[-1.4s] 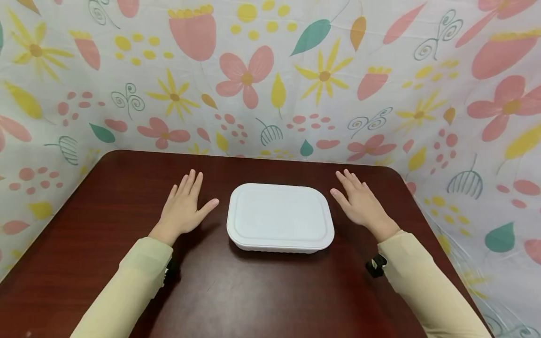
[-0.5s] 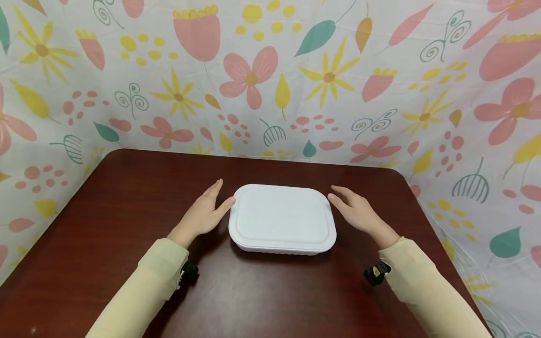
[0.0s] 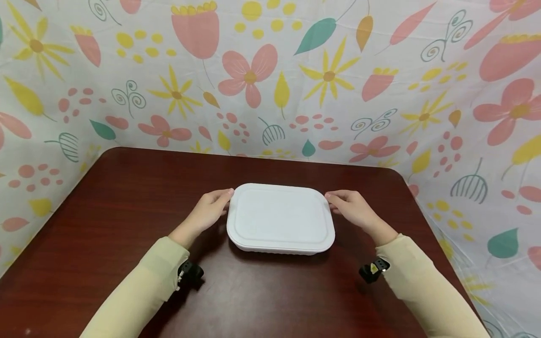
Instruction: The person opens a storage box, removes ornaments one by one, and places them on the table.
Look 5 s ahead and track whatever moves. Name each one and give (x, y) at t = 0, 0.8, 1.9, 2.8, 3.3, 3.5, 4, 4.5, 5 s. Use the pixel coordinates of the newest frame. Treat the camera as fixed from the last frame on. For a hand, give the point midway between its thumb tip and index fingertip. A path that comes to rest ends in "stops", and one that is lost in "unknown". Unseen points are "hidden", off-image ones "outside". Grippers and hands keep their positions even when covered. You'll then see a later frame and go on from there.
white plastic box lid: (281, 216) (281, 215) (282, 214) (281, 206) (275, 201) (272, 199) (263, 196) (252, 191) (240, 190)
left hand: (241, 190) (240, 187) (242, 184) (234, 183) (232, 189) (230, 188) (222, 185) (211, 182) (199, 177)
right hand: (335, 194) (336, 205) (338, 202) (339, 194) (333, 192) (330, 191) (322, 186) (311, 181) (301, 179)

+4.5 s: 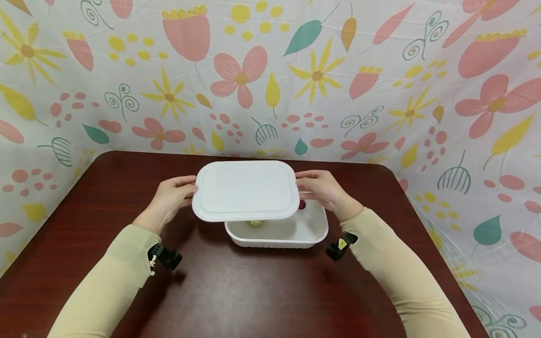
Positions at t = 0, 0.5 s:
white plastic box lid: (246, 190) (235, 189)
left hand: (206, 181) (194, 177)

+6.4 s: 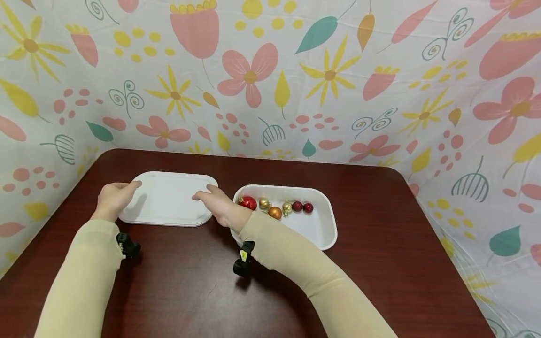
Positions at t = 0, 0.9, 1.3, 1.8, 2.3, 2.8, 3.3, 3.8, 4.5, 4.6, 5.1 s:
large gold glitter ball ornament: hidden (262, 224) (262, 224) (262, 224) (262, 224) (262, 224) (262, 221) (262, 223) (266, 216) (268, 214) (274, 207)
right hand: (208, 191) (229, 194) (243, 197) (253, 204) (262, 207) (267, 212) (266, 218) (267, 222) (271, 215) (272, 213) (280, 205)

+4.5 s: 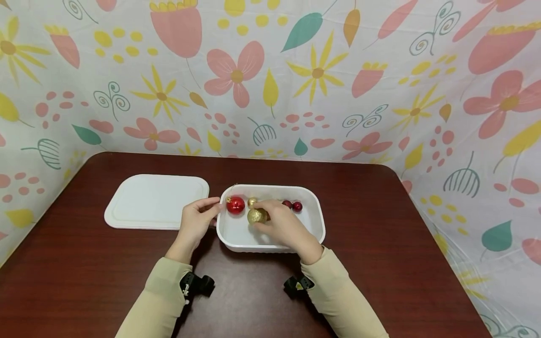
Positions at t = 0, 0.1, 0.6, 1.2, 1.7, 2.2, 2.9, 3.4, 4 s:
large gold glitter ball ornament: (256, 217) (258, 215) (264, 207) (276, 198) (283, 193) (294, 188) (302, 185) (303, 184) (316, 179)
right hand: (261, 216) (263, 214) (270, 205) (282, 197) (291, 191) (300, 184) (310, 178) (312, 179) (325, 174)

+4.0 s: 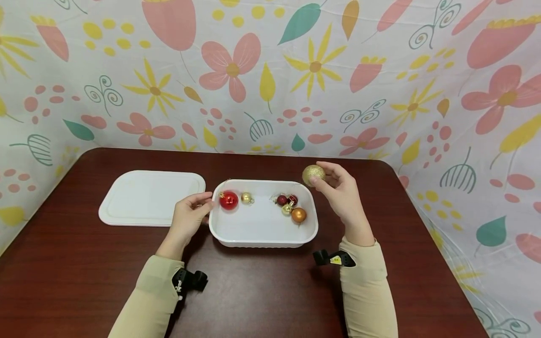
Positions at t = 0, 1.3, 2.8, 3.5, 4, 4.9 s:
large gold glitter ball ornament: (314, 176) (329, 180) (329, 195) (328, 195) (327, 191) (324, 191)
right hand: (322, 171) (336, 177) (340, 194) (340, 194) (339, 191) (327, 184)

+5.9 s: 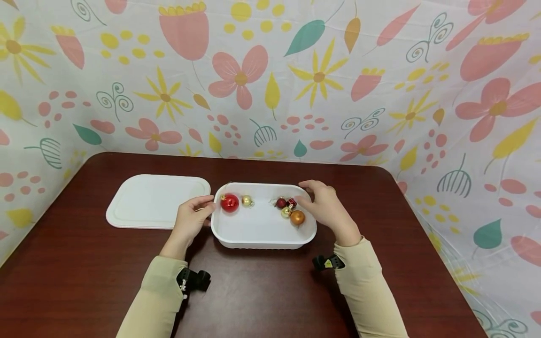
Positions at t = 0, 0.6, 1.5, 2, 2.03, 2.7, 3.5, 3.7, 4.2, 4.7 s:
large shiny red ball ornament: (230, 203) (230, 203) (230, 203) (230, 203) (230, 203) (229, 204) (230, 208) (234, 207) (245, 206) (252, 206)
right hand: (306, 191) (282, 197) (251, 199) (244, 201) (244, 201) (234, 203) (235, 210) (239, 207) (249, 207) (256, 206)

